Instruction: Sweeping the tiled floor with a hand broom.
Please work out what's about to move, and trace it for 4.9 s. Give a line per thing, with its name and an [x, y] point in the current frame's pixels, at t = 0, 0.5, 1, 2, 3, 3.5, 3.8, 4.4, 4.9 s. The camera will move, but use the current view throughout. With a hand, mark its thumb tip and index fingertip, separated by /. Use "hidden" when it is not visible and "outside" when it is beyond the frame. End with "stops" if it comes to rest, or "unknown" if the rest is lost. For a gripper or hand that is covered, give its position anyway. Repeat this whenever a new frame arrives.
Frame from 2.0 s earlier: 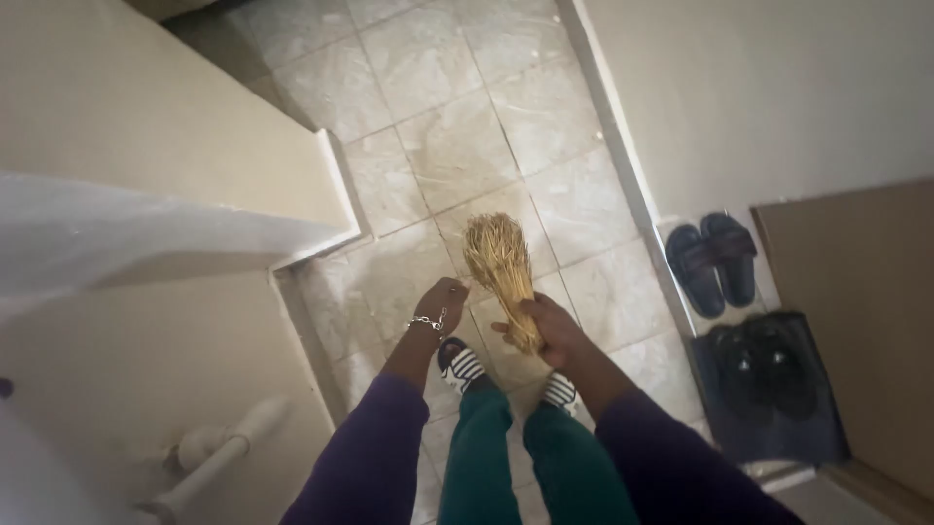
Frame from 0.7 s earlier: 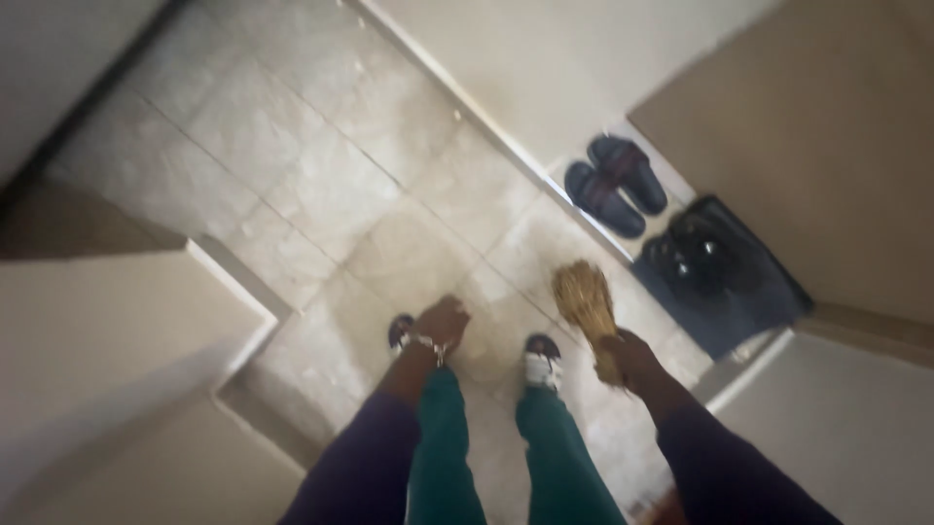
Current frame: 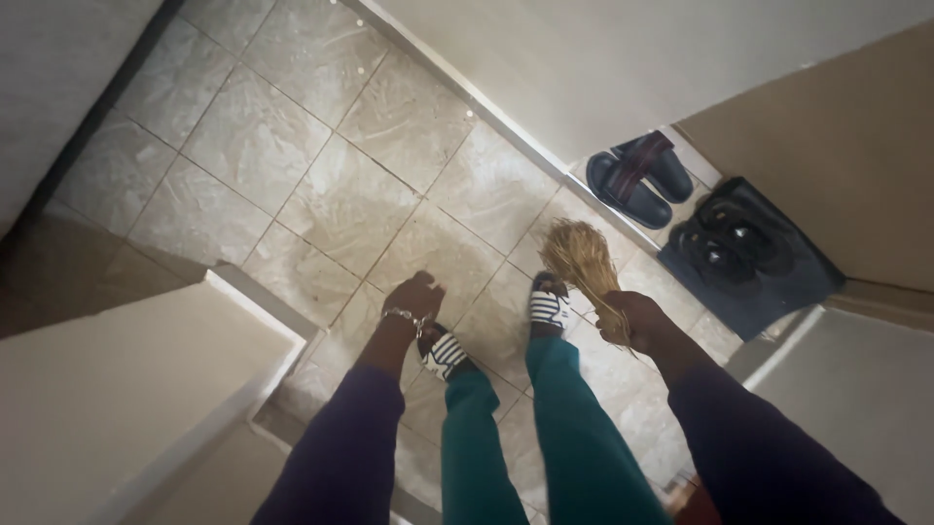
straw hand broom: [587, 270] [599, 258] [501, 192] [434, 196] [522, 221] [411, 191] [550, 247] [515, 223] [486, 185]
left hand: [442, 286]/[430, 281] [431, 268]/[428, 266] [433, 268]/[425, 262] [411, 287]/[402, 279] [384, 312]/[379, 305] [396, 317]/[388, 309] [397, 298]/[390, 290] [392, 306]/[381, 303] [429, 284]/[422, 274]
right hand: [610, 294]/[602, 298] [586, 269]/[586, 272] [514, 222]/[511, 220] [467, 231]/[462, 230] [499, 252]/[496, 247] [440, 228]/[437, 215] [509, 263]/[511, 256] [533, 264]/[533, 251] [514, 221]/[514, 201]

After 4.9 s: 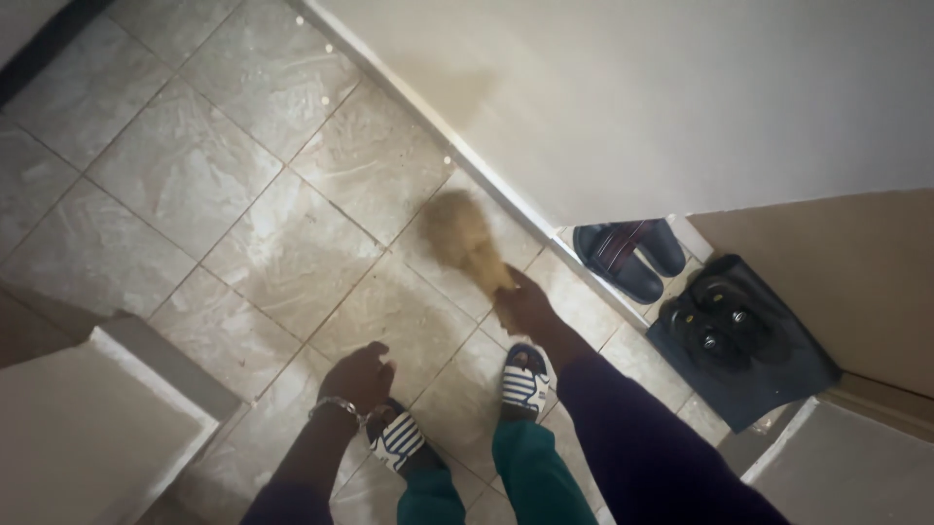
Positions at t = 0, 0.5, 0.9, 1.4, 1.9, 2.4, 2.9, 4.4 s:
straw hand broom: [470, 246] [549, 316] [430, 210] [558, 269] [477, 207] [449, 134] [535, 297] [449, 288]
left hand: [391, 364]/[383, 349] [382, 372]/[372, 358] [377, 379]/[368, 365] [372, 374]/[363, 359] [375, 381]/[365, 365] [360, 397]/[351, 381] [345, 391]/[339, 376] [264, 386]/[260, 370]
right hand: [500, 292]/[500, 267] [520, 316]/[531, 302] [482, 285]/[489, 244] [587, 280]/[590, 257] [528, 244]/[509, 221] [496, 185]/[484, 155] [507, 341]/[513, 338] [441, 343]/[442, 341]

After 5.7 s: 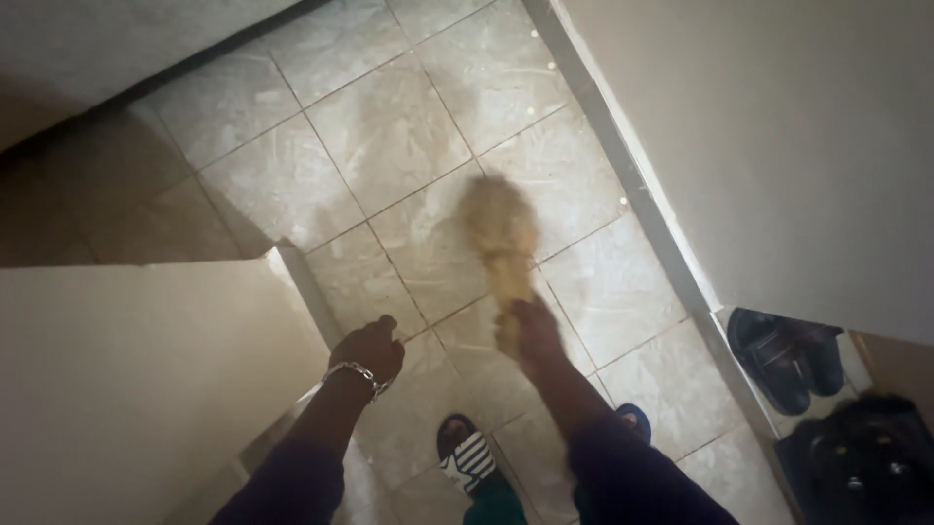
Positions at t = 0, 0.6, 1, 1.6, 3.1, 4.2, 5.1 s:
straw hand broom: [504, 248] [496, 235] [546, 343] [537, 355] [587, 305] [645, 281] [592, 233]
left hand: [397, 343]/[389, 328] [412, 349]/[405, 334] [392, 344]/[391, 332] [394, 339]/[390, 316] [429, 350]/[423, 337] [450, 282]/[441, 267] [406, 292]/[402, 283]
right hand: [516, 303]/[512, 294] [529, 276]/[523, 271] [528, 396]/[526, 402] [522, 401]/[523, 393] [615, 358]/[604, 354] [661, 321]/[643, 317] [567, 281]/[562, 273]

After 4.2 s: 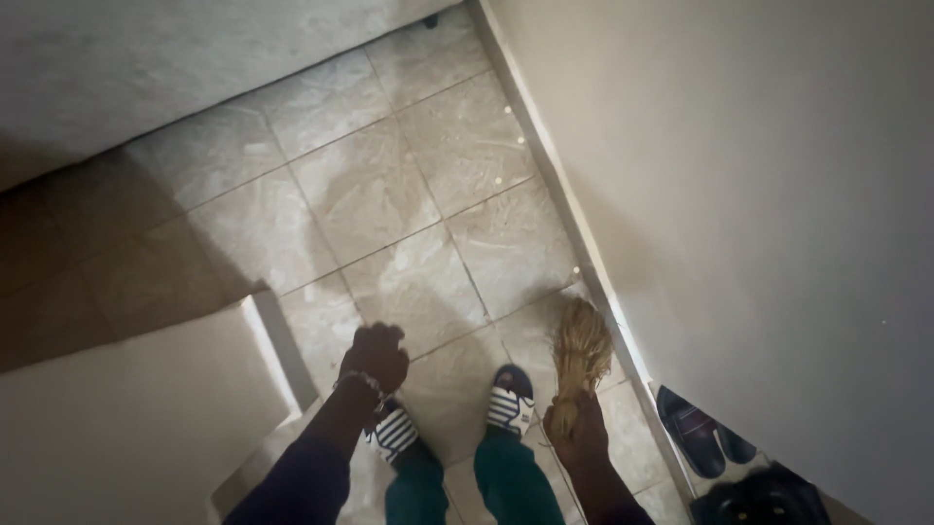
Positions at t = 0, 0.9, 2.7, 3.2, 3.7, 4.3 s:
straw hand broom: [578, 357] [539, 307] [467, 277] [533, 295] [467, 227] [452, 236]
left hand: [404, 353]/[399, 337] [367, 354]/[366, 344] [364, 340]/[363, 343] [377, 321]/[373, 314] [375, 328]/[368, 320] [375, 304]/[367, 296]
right hand: [586, 395]/[574, 388] [513, 348]/[510, 340] [467, 317]/[468, 320] [514, 342]/[518, 331] [500, 274]/[506, 249] [484, 279]/[481, 269]

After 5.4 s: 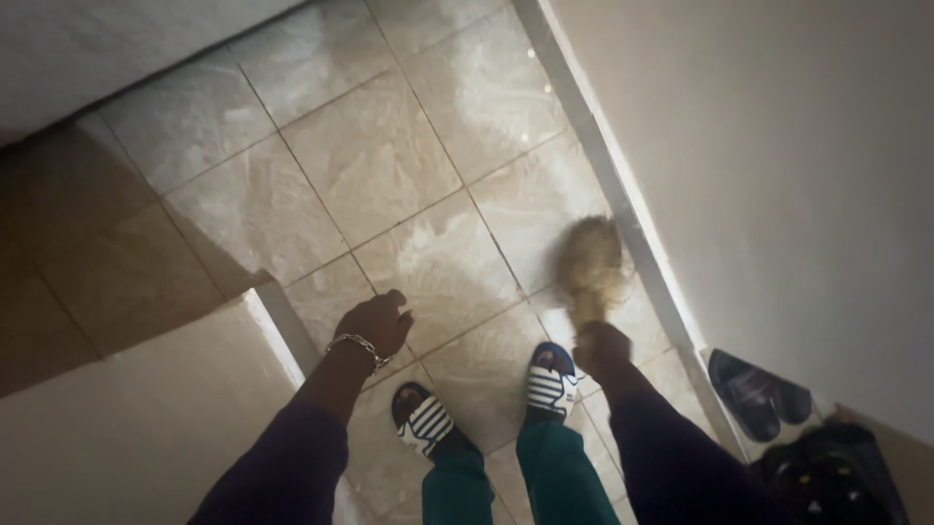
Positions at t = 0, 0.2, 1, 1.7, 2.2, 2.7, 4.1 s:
straw hand broom: [591, 277] [499, 265] [460, 296] [581, 310] [461, 231] [466, 237] [556, 184]
left hand: [412, 318]/[402, 305] [412, 332]/[401, 318] [392, 343]/[385, 336] [379, 341]/[373, 338] [378, 330]/[364, 296] [389, 317]/[388, 306] [415, 266]/[414, 267]
right hand: [579, 344]/[581, 336] [519, 309]/[516, 315] [476, 329]/[475, 338] [545, 358]/[544, 355] [512, 292]/[514, 269] [491, 286]/[492, 289] [570, 222]/[563, 224]

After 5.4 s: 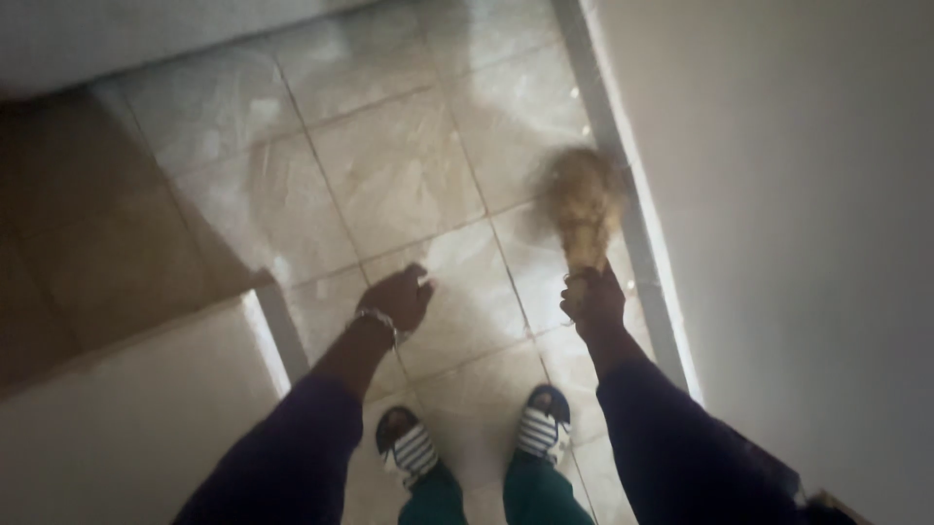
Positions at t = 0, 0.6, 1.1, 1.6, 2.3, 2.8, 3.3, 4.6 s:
straw hand broom: [582, 219] [533, 225] [612, 165] [636, 122] [628, 97] [509, 115] [517, 99] [546, 36]
left hand: [430, 286]/[418, 278] [401, 322]/[385, 317] [438, 222]/[419, 221] [504, 183]/[474, 189] [486, 182]/[467, 184] [464, 169]/[447, 173] [484, 144]/[472, 153] [416, 194]/[416, 182]
right hand: [570, 271]/[568, 258] [584, 280]/[571, 274] [664, 200]/[646, 198] [680, 151]/[670, 129] [636, 142]/[629, 121] [571, 152]/[557, 134] [567, 149]/[559, 139] [558, 111]/[559, 106]

